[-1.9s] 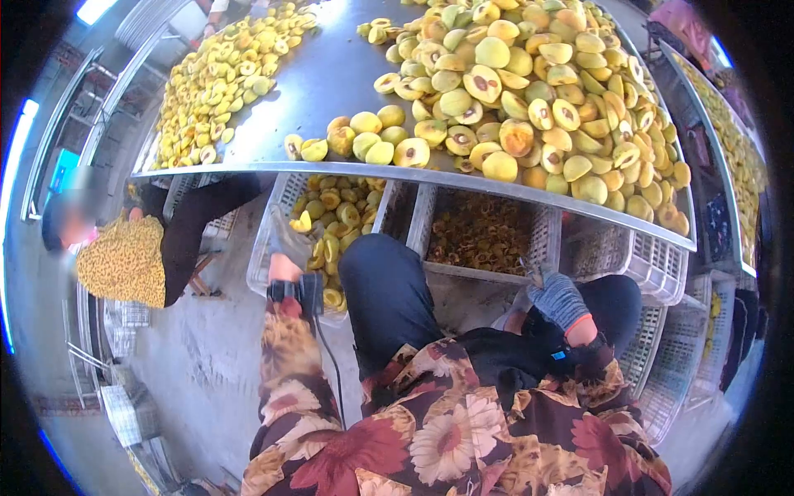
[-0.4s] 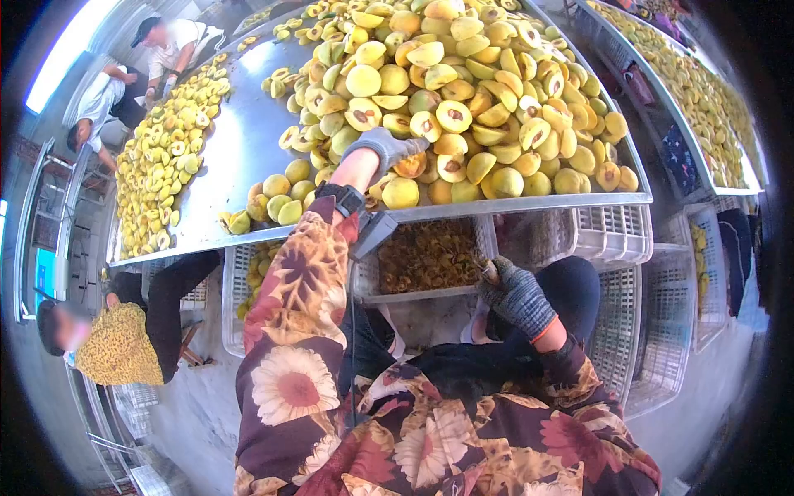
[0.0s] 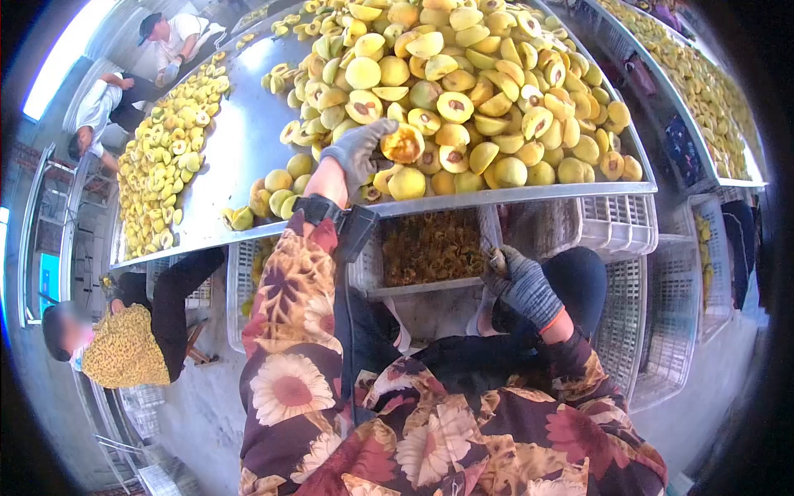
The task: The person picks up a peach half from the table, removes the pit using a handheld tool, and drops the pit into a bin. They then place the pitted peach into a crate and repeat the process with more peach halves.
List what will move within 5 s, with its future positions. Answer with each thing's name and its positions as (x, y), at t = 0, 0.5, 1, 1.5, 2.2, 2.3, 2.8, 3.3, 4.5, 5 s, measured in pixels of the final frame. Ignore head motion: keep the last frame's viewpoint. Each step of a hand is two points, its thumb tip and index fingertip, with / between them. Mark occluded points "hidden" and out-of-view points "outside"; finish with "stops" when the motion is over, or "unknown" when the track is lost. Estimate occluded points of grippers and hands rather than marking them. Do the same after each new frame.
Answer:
metal pitting tool: (495, 258) (500, 263) (468, 248) (454, 243) (476, 242) (459, 240) (464, 240) (461, 237) (459, 248) (458, 239)
bruised yellow peach half: (402, 144) (406, 241) (433, 239) (435, 241) (420, 235) (424, 237) (427, 247) (418, 235) stops
left hand: (391, 123)/(395, 128) (370, 238)/(395, 235) (420, 239)/(435, 228) (434, 243)/(436, 225) (420, 237)/(417, 221) (427, 242)/(423, 223) (431, 250)/(425, 232) (412, 242)/(412, 224) (411, 238)/(417, 223) (415, 243)/(417, 222)
right hand: (490, 274)/(495, 253) (491, 280)/(497, 263) (472, 265)/(482, 244) (470, 258)/(472, 248) (479, 255)/(480, 246) (471, 253)/(472, 240) (474, 250)/(472, 244) (470, 254)/(474, 239) (464, 267)/(473, 246) (466, 256)/(470, 246)

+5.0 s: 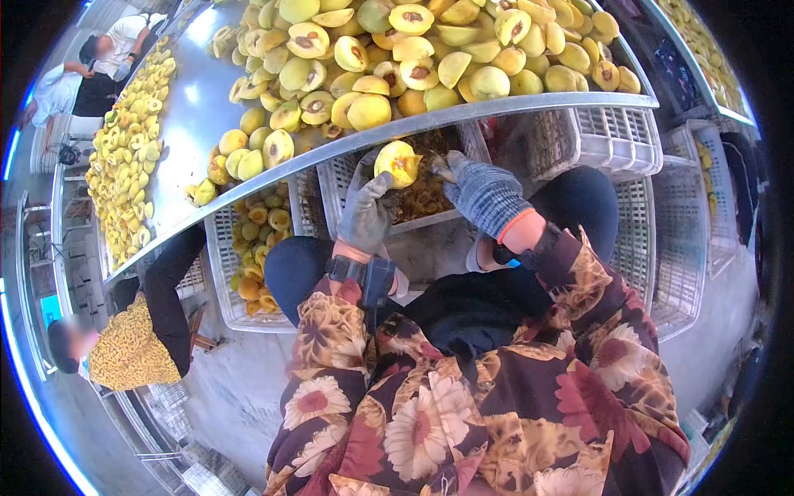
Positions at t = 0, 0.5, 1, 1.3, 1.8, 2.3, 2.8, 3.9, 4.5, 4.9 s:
metal pitting tool: (438, 165) (439, 179) (438, 180) (444, 171) (430, 174) (428, 175) (454, 161) (429, 175) (445, 168) (398, 210)
bruised yellow peach half: (397, 164) (396, 164) (404, 170) (398, 162) (400, 165) (400, 167) (390, 170) (410, 214) (408, 210) (401, 231)
left hand: (387, 176)/(388, 153) (390, 174)/(389, 151) (407, 181)/(398, 151) (401, 176)/(390, 149) (405, 183)/(394, 149) (400, 181)/(392, 150) (379, 167)/(389, 153) (402, 192)/(428, 182) (371, 190)/(416, 185) (374, 186)/(416, 188)
right hand: (450, 183)/(453, 171) (453, 197)/(455, 173) (461, 181)/(460, 176) (463, 173)/(462, 169) (450, 189)/(444, 165) (448, 186)/(443, 166) (461, 177)/(463, 156) (426, 197)/(426, 192) (436, 191)/(437, 164) (408, 223)/(407, 200)

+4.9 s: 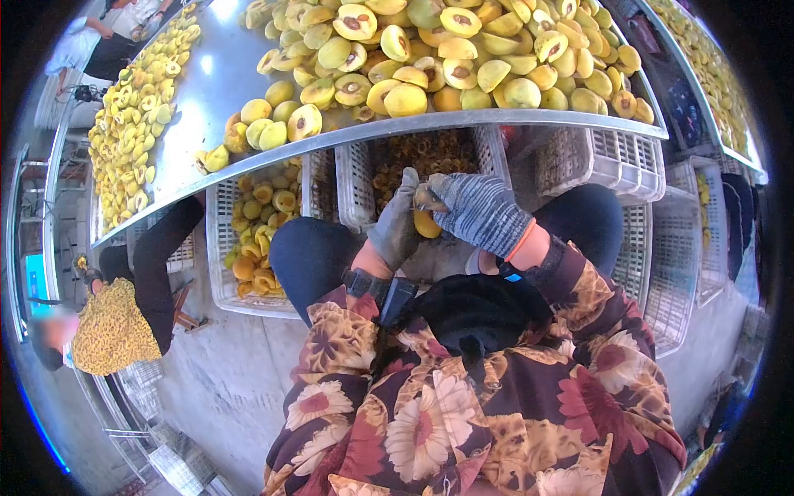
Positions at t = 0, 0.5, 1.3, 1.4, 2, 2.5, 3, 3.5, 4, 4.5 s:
metal pitting tool: (426, 198) (456, 190) (426, 204) (425, 204) (420, 205) (422, 210) (425, 212) (430, 210) (421, 179) (410, 179)
bruised yellow peach half: (427, 219) (418, 191) (407, 196) (407, 197) (406, 195) (409, 197) (412, 197) (418, 193) (380, 170) (325, 181)
left hand: (407, 171)/(447, 180) (429, 194)/(427, 173) (367, 167)/(421, 169) (368, 167)/(415, 169) (369, 172)/(394, 168) (381, 159)/(410, 172) (385, 162)/(409, 172) (395, 159)/(417, 170) (339, 153)/(373, 147) (279, 169)/(306, 155)
right hand: (435, 213)/(435, 190) (460, 214)/(470, 178) (430, 229)/(435, 196) (427, 229)/(431, 199) (423, 233)/(432, 201) (421, 234)/(424, 210) (422, 236)/(422, 228) (436, 232)/(433, 240) (419, 207)/(415, 196) (413, 192)/(415, 174)

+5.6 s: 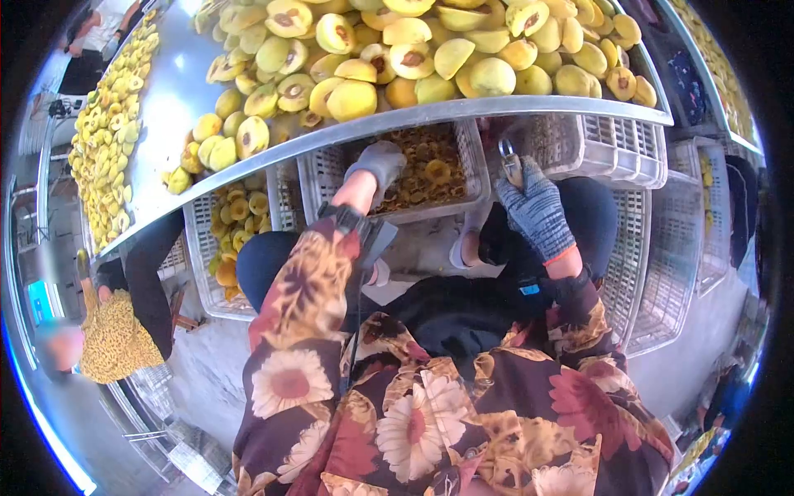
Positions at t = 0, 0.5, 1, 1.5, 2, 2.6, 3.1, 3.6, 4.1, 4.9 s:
metal pitting tool: (511, 165) (503, 168) (496, 169) (496, 168) (488, 171) (443, 180) (441, 161) (414, 191) (409, 198) (426, 192)
blemished yellow peach half: hidden hidden hidden hidden (424, 173) (404, 203) (397, 193) (388, 184) (389, 183) (380, 179)
left hand: (408, 166)/(405, 158) (426, 167)/(418, 158) (426, 167)/(420, 158) (431, 160)/(430, 150) (405, 169)/(409, 165) (377, 206)/(384, 191) (368, 205)/(385, 185) (372, 195)/(380, 176) (374, 198)/(378, 176) (381, 205)/(369, 175)
right hand: (503, 184)/(518, 162) (493, 184)/(510, 161) (489, 183)/(500, 163) (488, 182)/(500, 164) (474, 186)/(477, 188) (440, 203)/(445, 219) (429, 189)/(430, 187) (424, 212)/(432, 185) (420, 217)/(424, 196) (433, 214)/(428, 189)

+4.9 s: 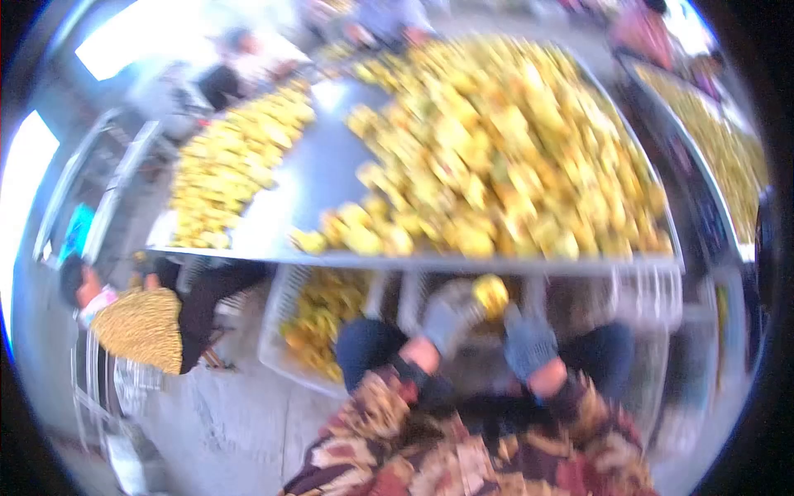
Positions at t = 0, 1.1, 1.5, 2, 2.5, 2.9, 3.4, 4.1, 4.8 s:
metal pitting tool: (511, 312) (523, 309) (519, 324) (521, 318) (506, 323) (510, 321) (515, 318) (533, 315) (515, 322)
blemished yellow peach half: (490, 295) (477, 297) (479, 305) (479, 310) (478, 311) (477, 309) (480, 308) (477, 309) (485, 314)
left hand: (488, 310)/(482, 292) (473, 307)/(466, 293) (474, 313)/(470, 300) (469, 315)/(465, 303) (464, 313)/(465, 306) (465, 311)/(465, 305) (473, 311)/(468, 304) (465, 309)/(465, 303) (476, 318)/(473, 306)
right hand: (512, 328)/(512, 311) (520, 333)/(520, 311) (522, 331)/(518, 314) (530, 335)/(530, 320) (511, 340)/(511, 323) (521, 330)/(520, 322) (523, 330)/(520, 318) (538, 326)/(536, 316) (518, 339)/(522, 317)

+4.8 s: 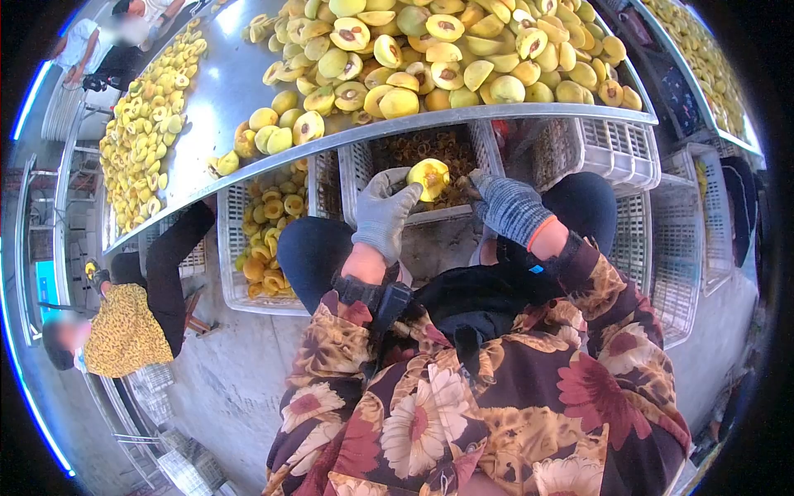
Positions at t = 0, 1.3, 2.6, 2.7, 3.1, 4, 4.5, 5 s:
metal pitting tool: (469, 185) (464, 175) (479, 182) (481, 184) (486, 149) (517, 177) (502, 171) (503, 165)
blemished yellow peach half: (428, 180) (450, 157) (440, 140) (434, 138) (444, 194) hidden hidden (471, 163)
left hand: (418, 187)/(411, 174) (437, 171)/(426, 156) (432, 151)/(420, 139) (426, 152)/(416, 140) (413, 183)/(411, 157) (436, 181)/(419, 166) (423, 210)/(416, 195) (462, 188)/(463, 150)
right hand: (477, 203)/(476, 178) (472, 191)/(472, 181) (489, 202)/(482, 179) (492, 202)/(486, 181) (476, 170)/(477, 151) (510, 183)/(518, 172) (498, 179)/(508, 173) (491, 178)/(500, 162)

